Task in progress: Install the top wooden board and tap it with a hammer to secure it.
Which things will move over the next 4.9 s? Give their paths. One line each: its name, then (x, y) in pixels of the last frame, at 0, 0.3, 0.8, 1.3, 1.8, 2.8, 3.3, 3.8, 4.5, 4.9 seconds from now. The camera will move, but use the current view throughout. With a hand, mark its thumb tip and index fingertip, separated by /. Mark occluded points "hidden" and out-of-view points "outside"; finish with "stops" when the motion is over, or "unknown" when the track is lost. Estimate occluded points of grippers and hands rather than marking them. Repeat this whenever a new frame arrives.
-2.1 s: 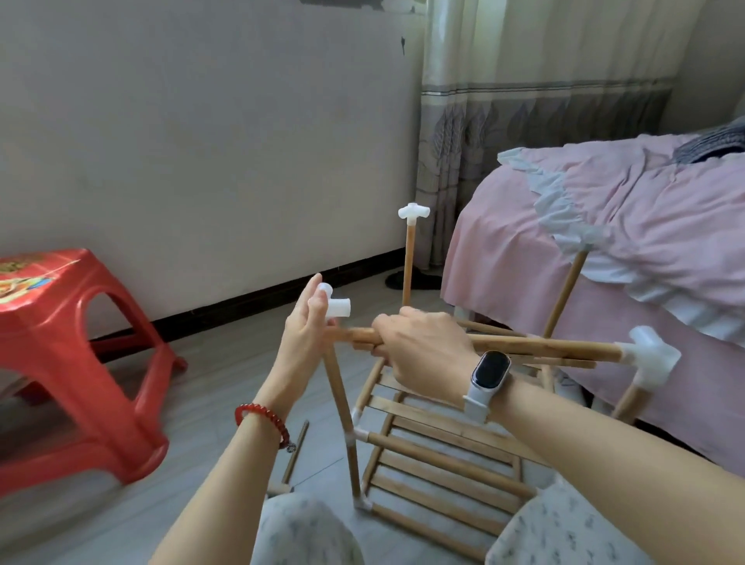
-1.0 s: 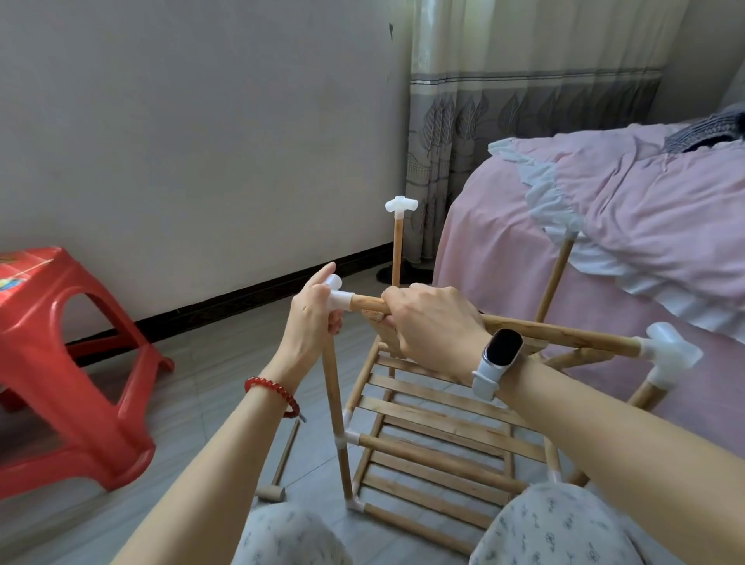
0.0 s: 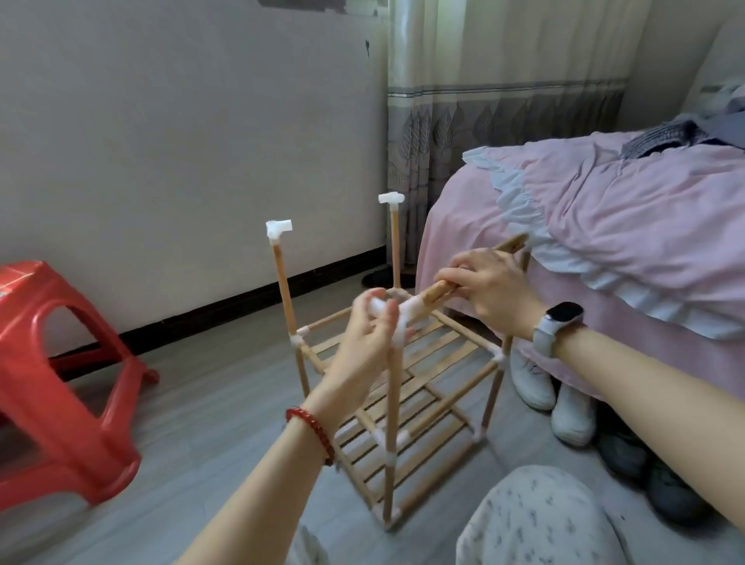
wooden rack frame with white connectors: (396, 367) (404, 370) (416, 366) (398, 361) (408, 355) (403, 356) (406, 363) (444, 367) (412, 360) (395, 354)
slatted wooden top board: (425, 320) (453, 310) (509, 297) (510, 310) (470, 260) (470, 259) (465, 262) (471, 260) (522, 273) (485, 270)
left hand: (401, 303)/(397, 288) (516, 301)/(507, 296) (322, 285)/(318, 287) (309, 254)/(318, 248) (314, 288)/(323, 282) (331, 295)/(323, 270) (336, 291)/(314, 268) (418, 335)/(409, 291) (319, 259)/(337, 229) (300, 286)/(301, 237)
right hand: (454, 298)/(439, 281) (534, 261)/(513, 257) (415, 338)/(412, 337) (414, 359)/(405, 354) (363, 272)/(352, 261) (356, 268)/(345, 257) (350, 274)/(339, 263) (419, 271)/(415, 282) (351, 265)/(346, 251) (331, 268)/(312, 260)

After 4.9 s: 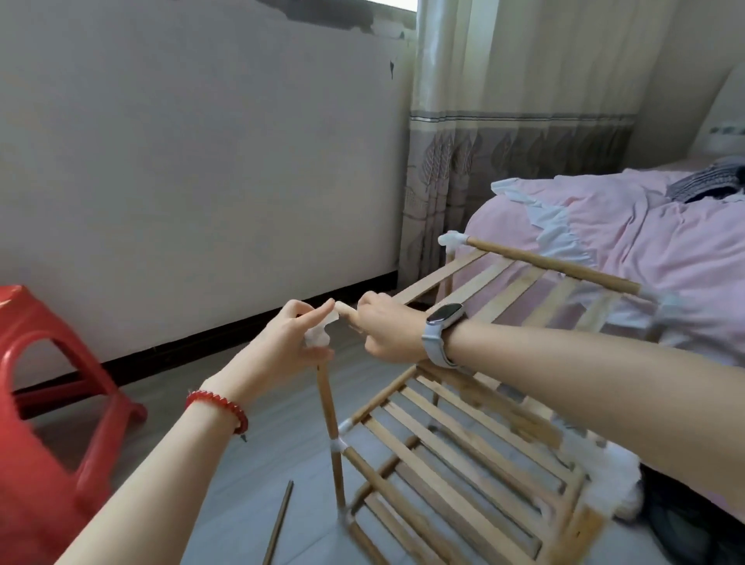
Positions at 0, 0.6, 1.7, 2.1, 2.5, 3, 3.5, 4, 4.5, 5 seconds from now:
wooden rack frame with white connectors: (454, 448) (459, 475) (460, 462) (464, 456) (459, 410) (459, 410) (459, 410) (443, 517) (477, 503) (514, 479)
slatted wooden top board: (512, 315) (441, 293) (445, 297) (447, 290) (470, 268) (470, 268) (470, 268) (444, 297) (416, 290) (465, 316)
wooden rod: outside outside outside outside outside outside outside (479, 433) (584, 354) (520, 267)
wooden rod: outside outside outside outside outside outside outside (408, 347) (514, 303) (490, 221)
left hand: (329, 351)/(331, 288) (330, 402)/(332, 379) (341, 344)/(345, 361) (342, 326)/(354, 345) (200, 474)/(199, 470) outside outside/(174, 551) (328, 381)/(326, 350) (489, 483)/(444, 386) (382, 329)/(379, 300)
right hand: (369, 329)/(343, 317) (375, 398)/(364, 382) (428, 332)/(439, 356) (438, 326)/(446, 344) outside outside outside (430, 397)/(423, 375) (529, 345)/(519, 317) (494, 256)/(491, 218)

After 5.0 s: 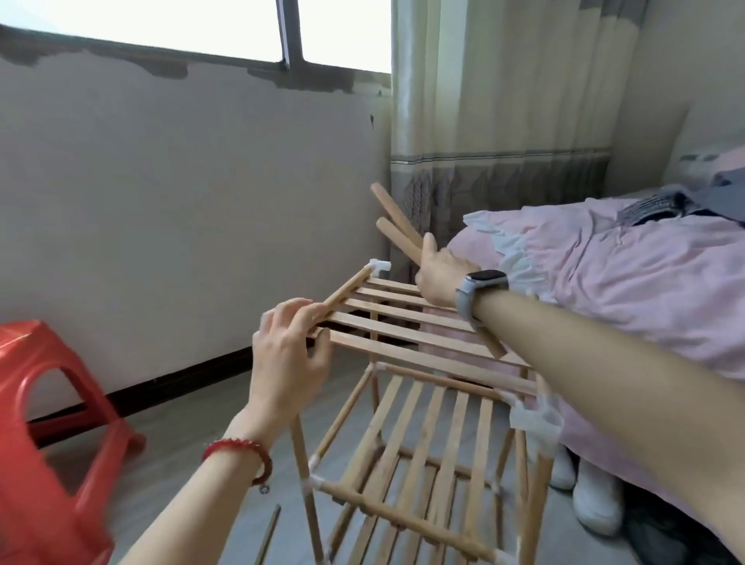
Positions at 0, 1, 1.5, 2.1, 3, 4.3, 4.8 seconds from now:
wooden rack frame with white connectors: (425, 443) (425, 453) (422, 464) (424, 482) (432, 478) (477, 484) (477, 493)
slatted wooden top board: (425, 326) (440, 331) (425, 337) (446, 345) (452, 339) (459, 337) (462, 339)
wooden rod: (440, 277) (424, 324) (477, 331) (508, 418) (485, 405) (521, 423) (522, 425)
wooden rod: (421, 242) (404, 304) (516, 300) stops
left hand: (325, 326)/(326, 305) (342, 391)/(351, 380) (336, 384)/(344, 365) (319, 384)/(338, 356) (322, 356)/(343, 337) (595, 422)/(581, 407) (591, 431)/(574, 415)
right hand: (428, 271)/(428, 240) (404, 317)/(382, 288) (381, 321)/(377, 306) (411, 417)/(415, 406) (384, 408)/(385, 395) (593, 374)/(588, 384) (577, 381)/(578, 400)

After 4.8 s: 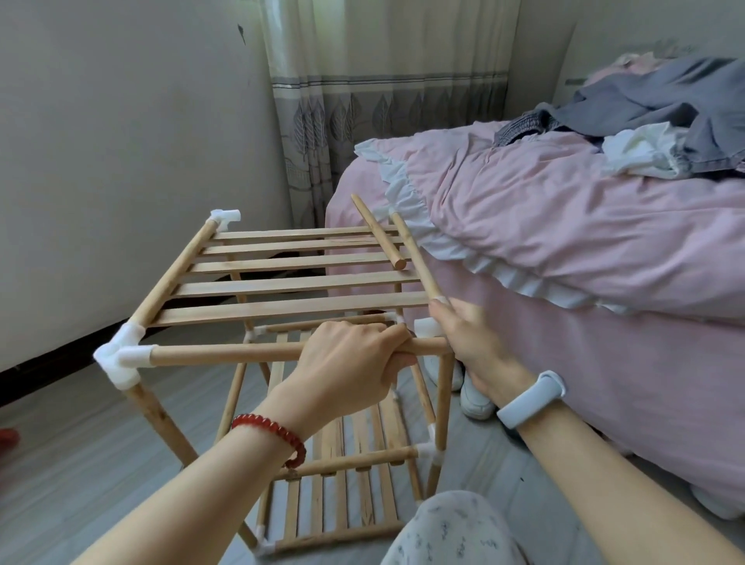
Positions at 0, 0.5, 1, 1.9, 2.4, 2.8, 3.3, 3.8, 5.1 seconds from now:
wooden rack frame with white connectors: (338, 419) (338, 411) (351, 397) (348, 396) (331, 393) (337, 380) (345, 391) (341, 391) (313, 394)
slatted wooden top board: (303, 274) (301, 277) (298, 269) (295, 268) (280, 262) (291, 257) (304, 257) (304, 257) (285, 251)
wooden rod: (300, 351) (302, 333) (302, 333) (302, 333) (302, 333) (302, 333) (315, 318) (309, 317) (226, 317)
left hand: (417, 343)/(412, 331) (412, 300)/(429, 264) (428, 292)/(453, 276) (426, 298)/(449, 283) (409, 289)/(425, 275) (415, 292)/(440, 263) (438, 331)/(424, 332) (436, 327)/(426, 323) (366, 340)/(329, 345)
right hand: (421, 298)/(423, 316) (431, 299)/(435, 322) (440, 302)/(441, 313) (426, 314)/(426, 317) (402, 319)/(407, 327) (470, 306)/(482, 319) (453, 300)/(458, 321) (447, 290)/(449, 316) (389, 312)/(362, 335)

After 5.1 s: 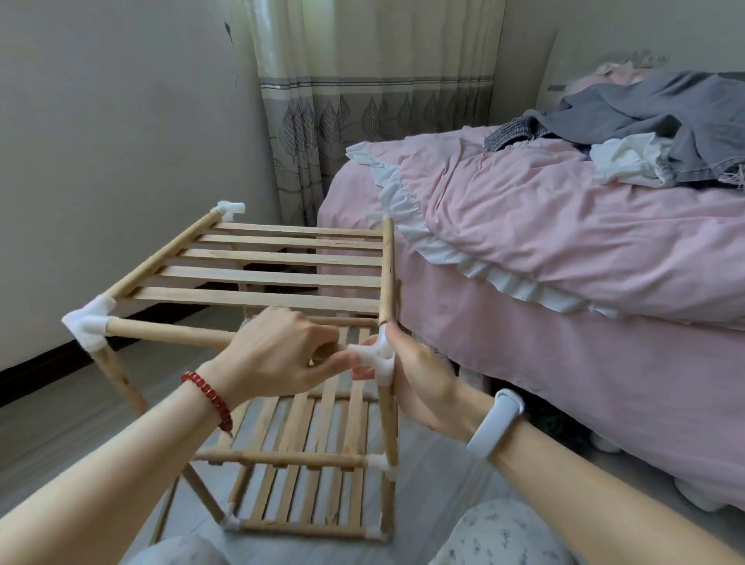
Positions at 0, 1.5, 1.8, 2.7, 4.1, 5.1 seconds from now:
wooden rack frame with white connectors: (309, 408) (282, 391) (279, 390) (291, 375) (286, 400) (278, 394)
slatted wooden top board: (279, 262) (241, 259) (245, 257) (261, 250) (260, 253) (266, 251)
wooden rod: (227, 340) (123, 320) (123, 316) (95, 286) (126, 286) (117, 281)
left hand: (365, 353)/(324, 358) (246, 353)/(236, 342) (249, 345)/(240, 338) (158, 381)/(160, 400) (178, 374)/(137, 357) (138, 355)/(145, 340)
right hand: (384, 322)/(358, 346) (256, 303)/(257, 313) (258, 306)/(258, 317) (244, 443)/(240, 439) (176, 338)/(141, 309) (175, 342)/(175, 332)

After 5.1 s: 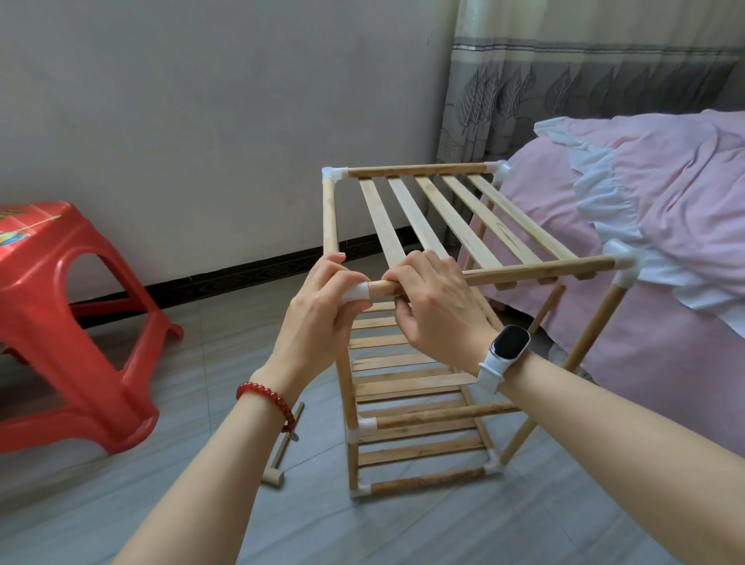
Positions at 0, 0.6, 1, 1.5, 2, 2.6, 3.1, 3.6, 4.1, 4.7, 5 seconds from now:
wooden rack frame with white connectors: (419, 367) (430, 355) (399, 344) (385, 338) (385, 338) (385, 338) (385, 338) (398, 332) (390, 339) (375, 341) (371, 342)
slatted wooden top board: (448, 221) (441, 222) (404, 220) (380, 179) (380, 179) (380, 179) (380, 179) (369, 211) (367, 211) (355, 212) (361, 214)
wooden rod: (329, 221) (324, 214) (313, 198) (296, 190) (296, 190) (296, 190) (296, 190) (306, 189) (261, 226) (249, 232) (250, 233)
wooden rod: (542, 312) (542, 312) (542, 312) (542, 312) (542, 312) (540, 326) (666, 276) (685, 247) (550, 256) (472, 243) (454, 255)
left hand: (363, 297)/(364, 283) (366, 267)/(353, 249) (294, 235)/(284, 216) (563, 464)/(574, 447) (521, 325)/(501, 291) (503, 331)/(491, 299) (607, 312)/(595, 305) (553, 262)/(538, 259) (388, 301)/(394, 268) (369, 292)/(369, 275) (371, 284)/(370, 272)
right hand: (399, 294)/(391, 283) (488, 252)/(475, 247) (458, 284)/(428, 261) (614, 397)/(599, 383) (559, 354)/(566, 342) (527, 325)/(526, 328) (633, 278)/(634, 284) (730, 224)/(699, 224) (582, 234)/(556, 235) (500, 213)/(485, 220) (474, 230)/(457, 236)

